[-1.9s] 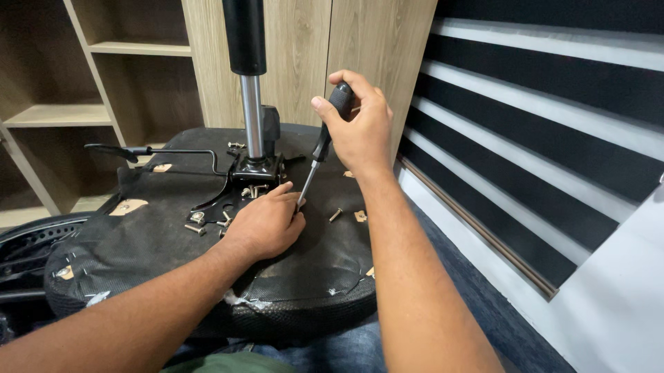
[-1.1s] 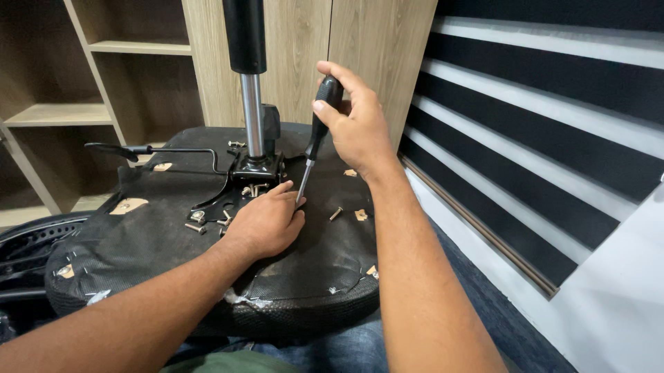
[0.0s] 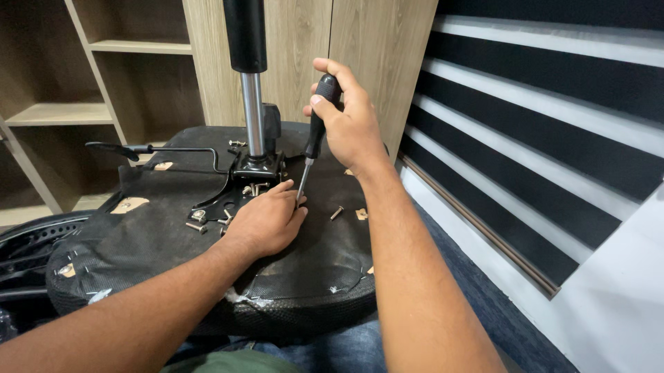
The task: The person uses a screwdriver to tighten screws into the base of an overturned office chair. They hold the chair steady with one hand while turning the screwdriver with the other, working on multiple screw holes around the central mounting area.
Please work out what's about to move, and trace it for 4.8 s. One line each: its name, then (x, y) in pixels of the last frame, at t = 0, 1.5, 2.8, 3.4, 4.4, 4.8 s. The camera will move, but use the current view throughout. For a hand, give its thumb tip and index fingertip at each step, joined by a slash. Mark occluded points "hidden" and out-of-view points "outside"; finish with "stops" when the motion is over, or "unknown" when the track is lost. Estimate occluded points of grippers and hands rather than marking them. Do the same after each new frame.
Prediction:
right hand: (314, 99)/(316, 63) (311, 96)/(320, 64) (311, 117)/(325, 77) (319, 107)/(336, 74) (307, 99)/(320, 71) (317, 95)/(321, 64)

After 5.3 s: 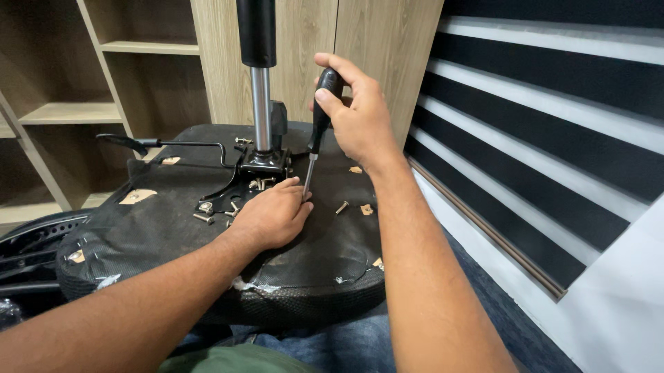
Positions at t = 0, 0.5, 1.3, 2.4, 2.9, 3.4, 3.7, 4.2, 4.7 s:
right hand: (319, 96)/(317, 62) (313, 100)/(310, 57) (307, 102)/(318, 68) (316, 92)/(329, 74) (314, 98)/(325, 71) (310, 94)/(319, 69) (319, 85)/(328, 64) (304, 87)/(311, 69) (316, 83)/(324, 66)

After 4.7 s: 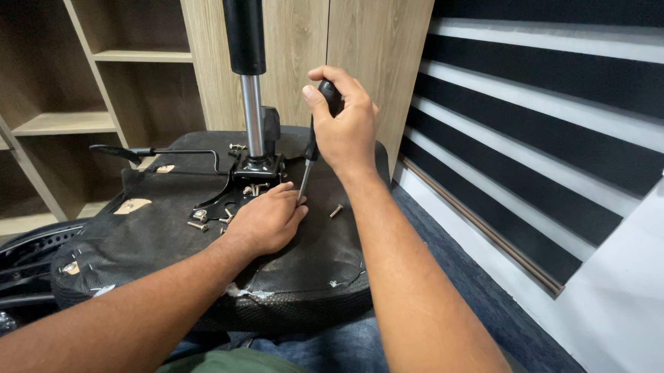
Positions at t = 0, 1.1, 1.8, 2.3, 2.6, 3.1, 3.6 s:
right hand: (308, 88)/(316, 71) (308, 110)/(323, 74) (300, 104)/(311, 76) (300, 109)/(319, 80) (307, 99)/(307, 66) (305, 97)/(309, 67) (300, 96)/(303, 68)

